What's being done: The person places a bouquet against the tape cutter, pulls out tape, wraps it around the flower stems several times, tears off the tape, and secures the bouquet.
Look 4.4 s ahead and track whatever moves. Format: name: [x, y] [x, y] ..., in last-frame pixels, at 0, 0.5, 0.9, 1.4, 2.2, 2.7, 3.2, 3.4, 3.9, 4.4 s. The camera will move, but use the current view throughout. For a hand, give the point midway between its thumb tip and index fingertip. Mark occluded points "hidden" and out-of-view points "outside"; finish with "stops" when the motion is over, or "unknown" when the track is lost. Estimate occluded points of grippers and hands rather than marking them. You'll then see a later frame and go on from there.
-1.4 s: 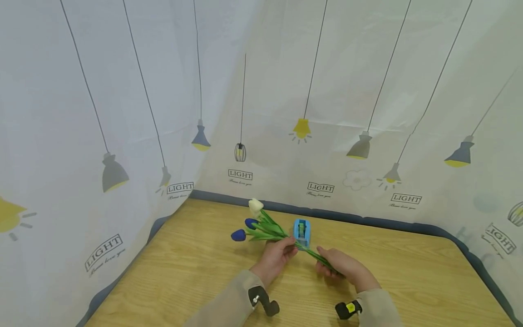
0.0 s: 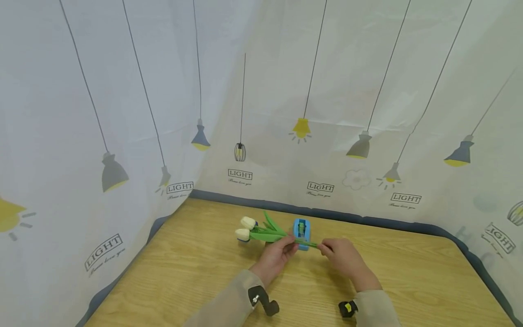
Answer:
right hand: [317, 246] [318, 253] [319, 249] [318, 244] [318, 254] [319, 249] [319, 246] [317, 247] [308, 242] [303, 241]

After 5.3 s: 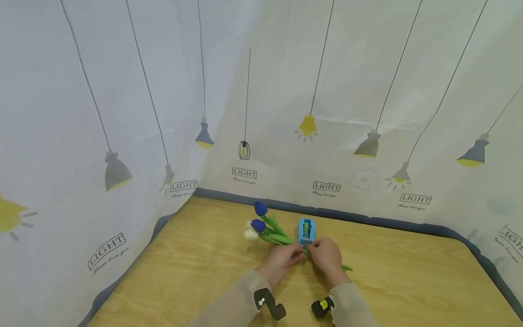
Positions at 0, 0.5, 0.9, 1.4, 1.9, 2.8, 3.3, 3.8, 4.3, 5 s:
bouquet of blue and white tulips: [288, 242] [290, 237] [294, 223] [294, 218] [295, 216] [293, 218] [295, 220] [294, 218] [296, 223] [288, 222]
left hand: [301, 242] [303, 237] [306, 223] [305, 218] [303, 213] [302, 218] [304, 222] [301, 218] [304, 220] [292, 222]

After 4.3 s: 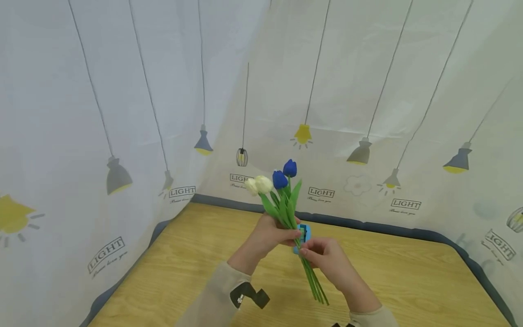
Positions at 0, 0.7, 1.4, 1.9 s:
bouquet of blue and white tulips: [292, 226] [284, 226] [268, 243] [264, 243]
left hand: [299, 224] [288, 226] [269, 243] [264, 240]
right hand: [298, 245] [303, 239] [313, 245] [313, 247]

